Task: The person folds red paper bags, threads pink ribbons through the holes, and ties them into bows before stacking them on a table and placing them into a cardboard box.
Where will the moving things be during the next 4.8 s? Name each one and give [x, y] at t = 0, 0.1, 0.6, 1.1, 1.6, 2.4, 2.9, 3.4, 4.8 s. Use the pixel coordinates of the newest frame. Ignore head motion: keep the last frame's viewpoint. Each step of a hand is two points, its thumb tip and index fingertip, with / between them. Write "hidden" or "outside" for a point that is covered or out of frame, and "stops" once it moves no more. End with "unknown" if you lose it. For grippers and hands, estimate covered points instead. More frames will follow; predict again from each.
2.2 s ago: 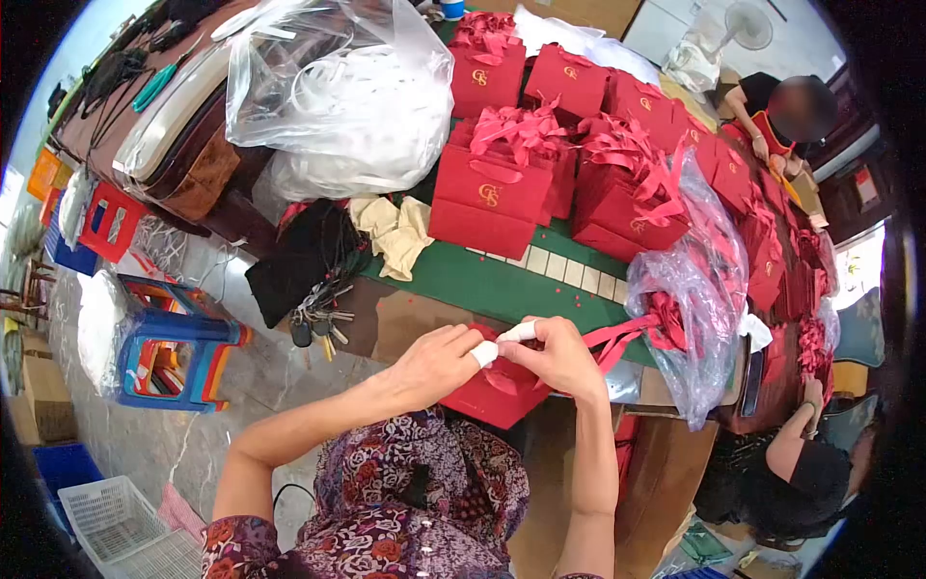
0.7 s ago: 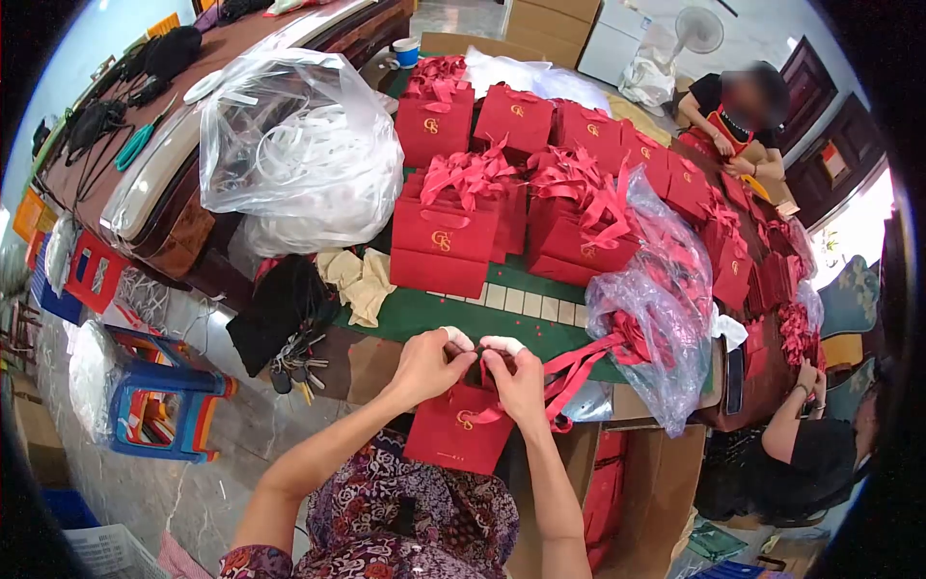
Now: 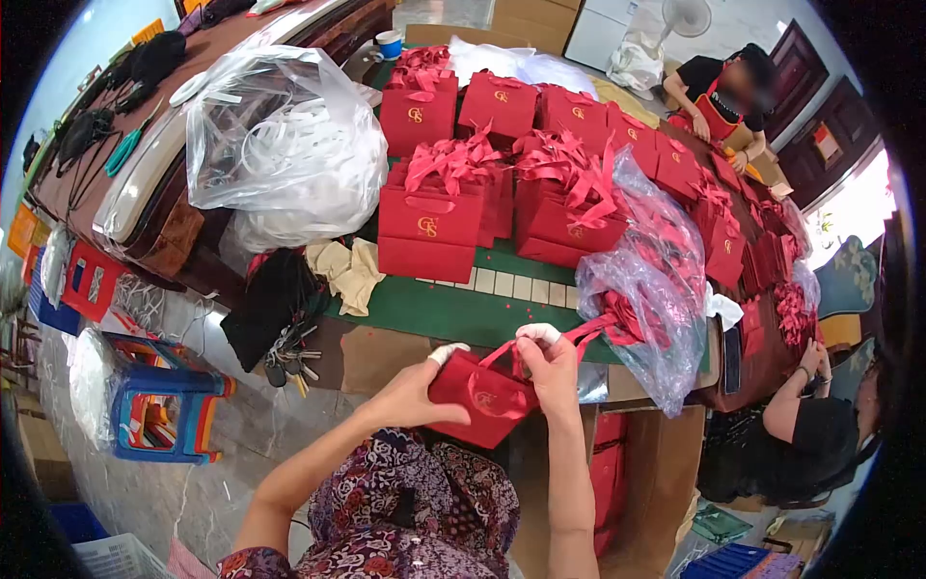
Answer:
red gift bag with ribbon handles: [482, 398] [477, 407] [428, 416] [419, 364] [422, 380] [444, 403] [450, 409] [444, 404] [444, 394]
pink ribbon: [586, 331] [586, 331] [586, 331] [586, 331] [546, 347] [527, 348] [537, 350] [525, 344] [490, 389]
left hand: [465, 407]/[462, 347] [469, 415]/[464, 362] [420, 406]/[412, 366] [463, 393]/[452, 353] [443, 373]/[456, 344] [456, 376]/[459, 357] [462, 385]/[470, 366] [465, 377]/[460, 364] [464, 395]/[465, 386]
right hand: [519, 339]/[515, 335] [516, 336]/[512, 332] [525, 332]/[526, 317] [471, 410]/[472, 401] [524, 386]/[535, 379] [479, 376]/[486, 370] [485, 387]/[495, 380] [492, 404]/[498, 388] [497, 346]/[496, 343]

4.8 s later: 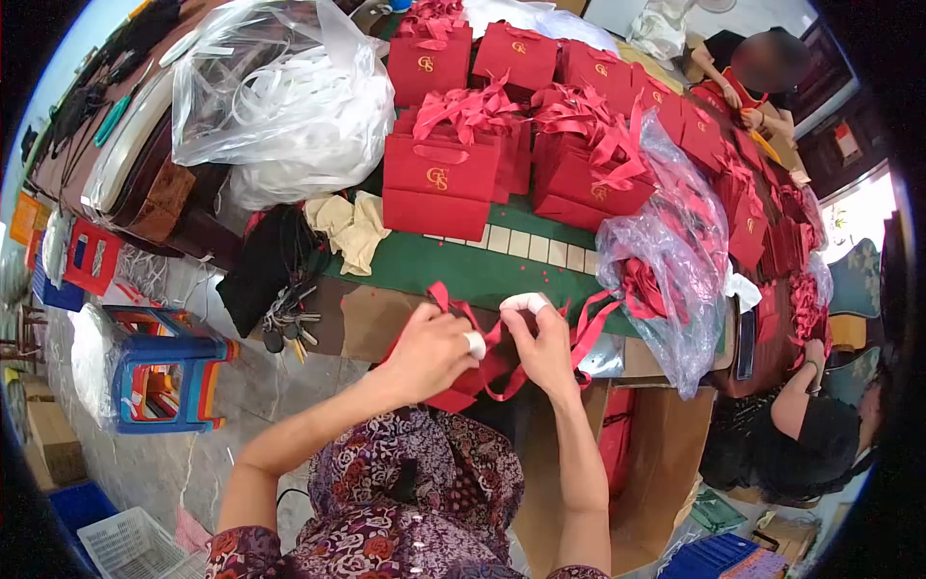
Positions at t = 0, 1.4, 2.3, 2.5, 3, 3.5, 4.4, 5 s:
red gift bag with ribbon handles: [451, 365] [415, 329] [415, 329] [409, 343] [418, 353] [429, 357] [441, 369] [446, 373]
pink ribbon: [503, 362] [441, 336] [432, 329] [427, 327] [430, 323] [434, 322] [446, 355] [446, 360]
left hand: [473, 365]/[475, 355] [433, 404]/[437, 385] [406, 338]/[406, 317] [404, 306]/[407, 277] [408, 314]/[404, 302] [414, 314]/[410, 308] [436, 343]/[435, 326] [437, 341]/[436, 331]
right hand: [511, 312]/[509, 308] [429, 414]/[424, 379] [439, 351]/[442, 345] [435, 312]/[441, 309] [431, 320]/[439, 315] [430, 330]/[440, 324] [456, 317]/[457, 311] [458, 306]/[460, 305]

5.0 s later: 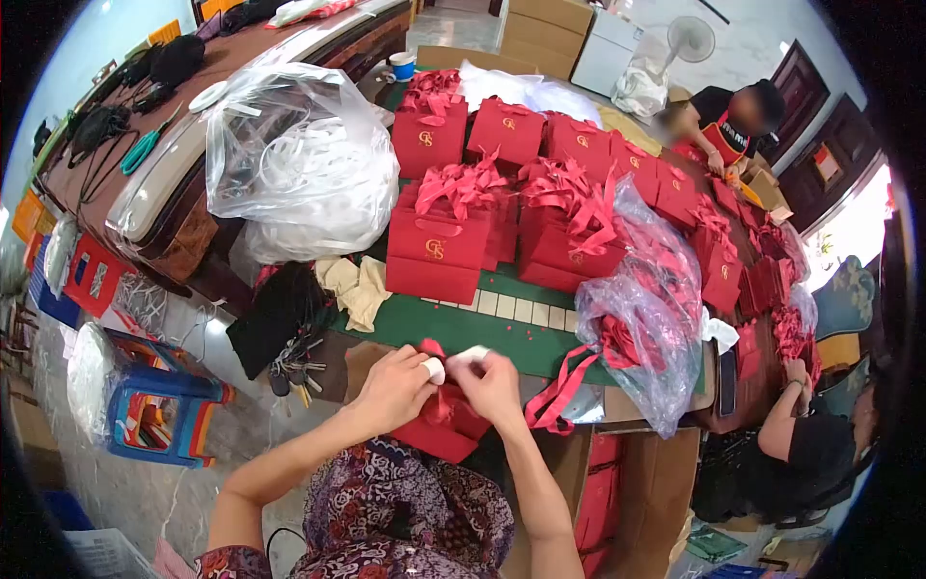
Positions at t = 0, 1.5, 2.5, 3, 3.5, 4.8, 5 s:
red gift bag with ribbon handles: [441, 415] [465, 421] [452, 444] [429, 428] [405, 403] [447, 239] [455, 235]
pink ribbon: [441, 405] [465, 426] [492, 363] [492, 362] [431, 371] [448, 209] hidden
left hand: [433, 390]/[432, 381] [466, 384]/[448, 377] [452, 459]/[436, 397] [427, 432]/[418, 375] [394, 399]/[392, 353] [435, 280]/[410, 226] [438, 273]/[416, 219]
right hand: [451, 360]/[453, 359] [474, 363]/[470, 356] [504, 325]/[503, 323] [518, 325]/[517, 319] [479, 367]/[457, 371] [473, 268]/[490, 259] [477, 264]/[497, 251]

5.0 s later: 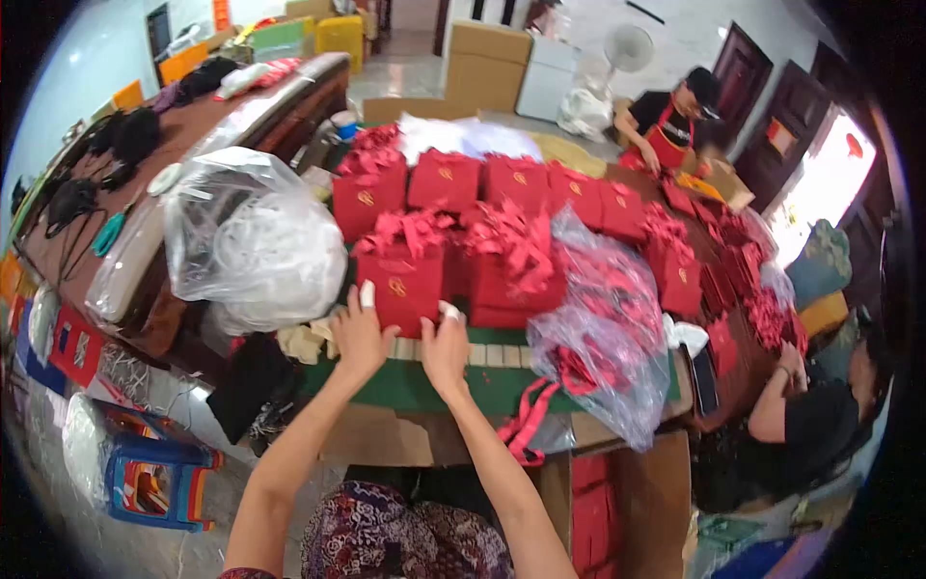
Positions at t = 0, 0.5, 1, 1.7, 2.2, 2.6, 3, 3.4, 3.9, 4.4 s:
left hand: [391, 329]/[364, 282] [381, 342]/[369, 299] [443, 462]/[455, 440] [437, 465]/[451, 443] unknown
right hand: [425, 317]/[443, 302] [524, 456]/[527, 446] [585, 548]/[597, 542] outside/[568, 572] outside/[570, 576] outside/[566, 575] outside/[562, 573] outside/[555, 570] outside/[558, 572] outside/[563, 578]

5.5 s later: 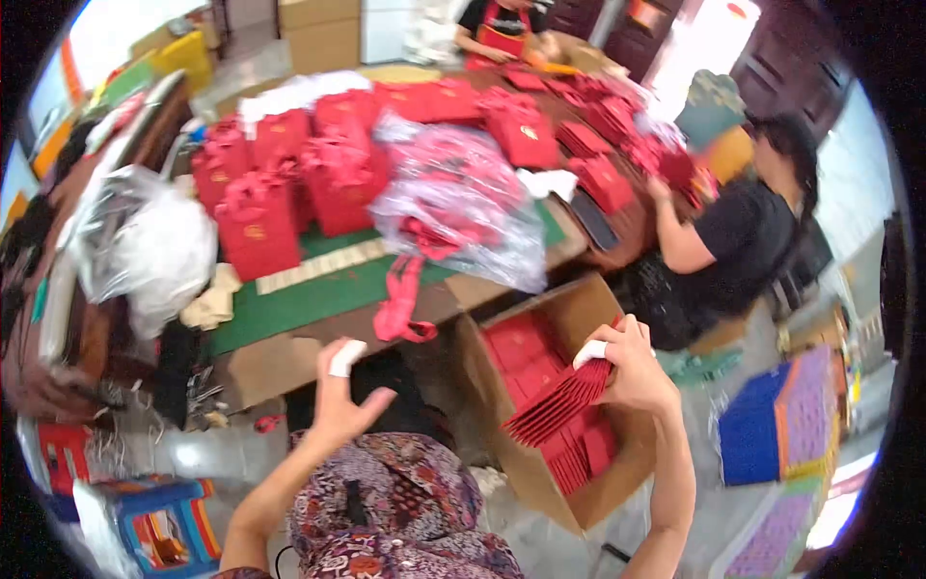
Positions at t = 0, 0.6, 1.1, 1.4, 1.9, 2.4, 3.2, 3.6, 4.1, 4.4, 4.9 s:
stack of flat red paper bags: [564, 398] [275, 343] [274, 325] [276, 331] [286, 334] [239, 323] stops
flat red paper bag: hidden hidden hidden hidden hidden [227, 311] [235, 318] [232, 311] [301, 295] [324, 320] [329, 317]
left hand: [388, 395]/[359, 346] [303, 362]/[224, 342] [286, 359]/[236, 342] [293, 368]/[230, 343] [293, 370]/[244, 347] [240, 359]/[222, 328] [242, 370]/[242, 334] [244, 376]/[232, 331] [242, 383]/[221, 340] [304, 389]/[300, 362] [339, 388]/[332, 353]
right hand: [583, 399]/[583, 370] [287, 343]/[267, 304] [289, 288]/[301, 247] [297, 287]/[294, 271] [318, 299]/[302, 287] [264, 286]/[269, 277] [267, 322]/[278, 297] [257, 318]/[277, 309] [338, 291]/[345, 289] [362, 316]/[370, 304] [384, 272]/[397, 273]

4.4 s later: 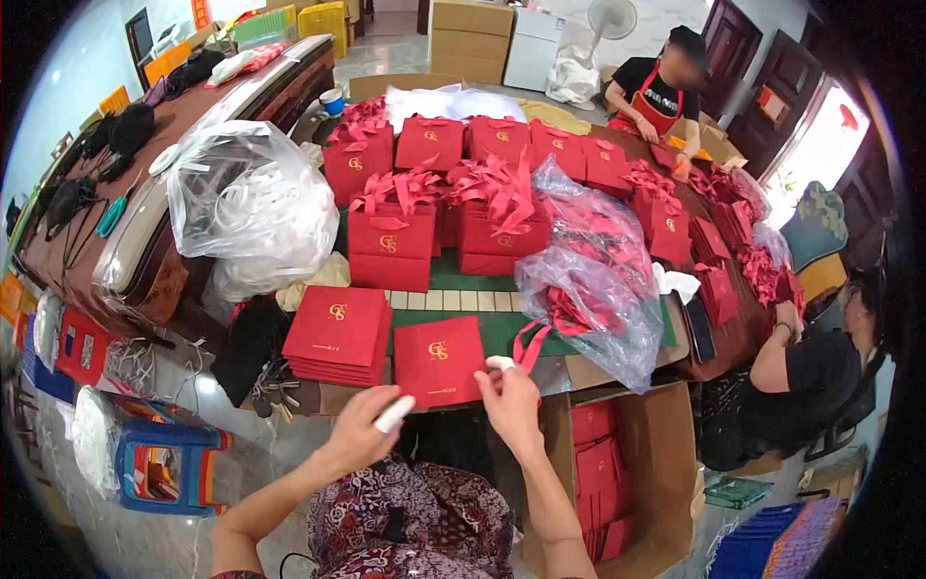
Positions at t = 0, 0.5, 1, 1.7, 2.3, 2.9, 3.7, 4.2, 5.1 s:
flat red paper bag: [440, 362] [444, 360] [432, 369] [439, 372] [444, 371] [444, 372] [430, 378] stops
pink ribbon: [530, 349] [511, 376] [497, 363] [505, 368] stops
pink ribbon: hidden hidden hidden hidden hidden hidden [507, 335] [529, 307] [527, 328]
left hand: [398, 425]/[407, 401] [429, 430]/[437, 397] [435, 400]/[439, 364] [442, 368]/[438, 340] [435, 387]/[449, 358] [442, 385]/[450, 361] [434, 422]/[431, 389] [445, 400]/[448, 370] [407, 382]/[415, 358]
right hand: [481, 372]/[492, 361] [511, 331]/[523, 335] [494, 361]/[500, 349] [542, 398]/[543, 393] [511, 420]/[506, 407] [488, 434]/[496, 424] [493, 366]/[513, 325] [530, 321]/[535, 283] [420, 332]/[424, 322]

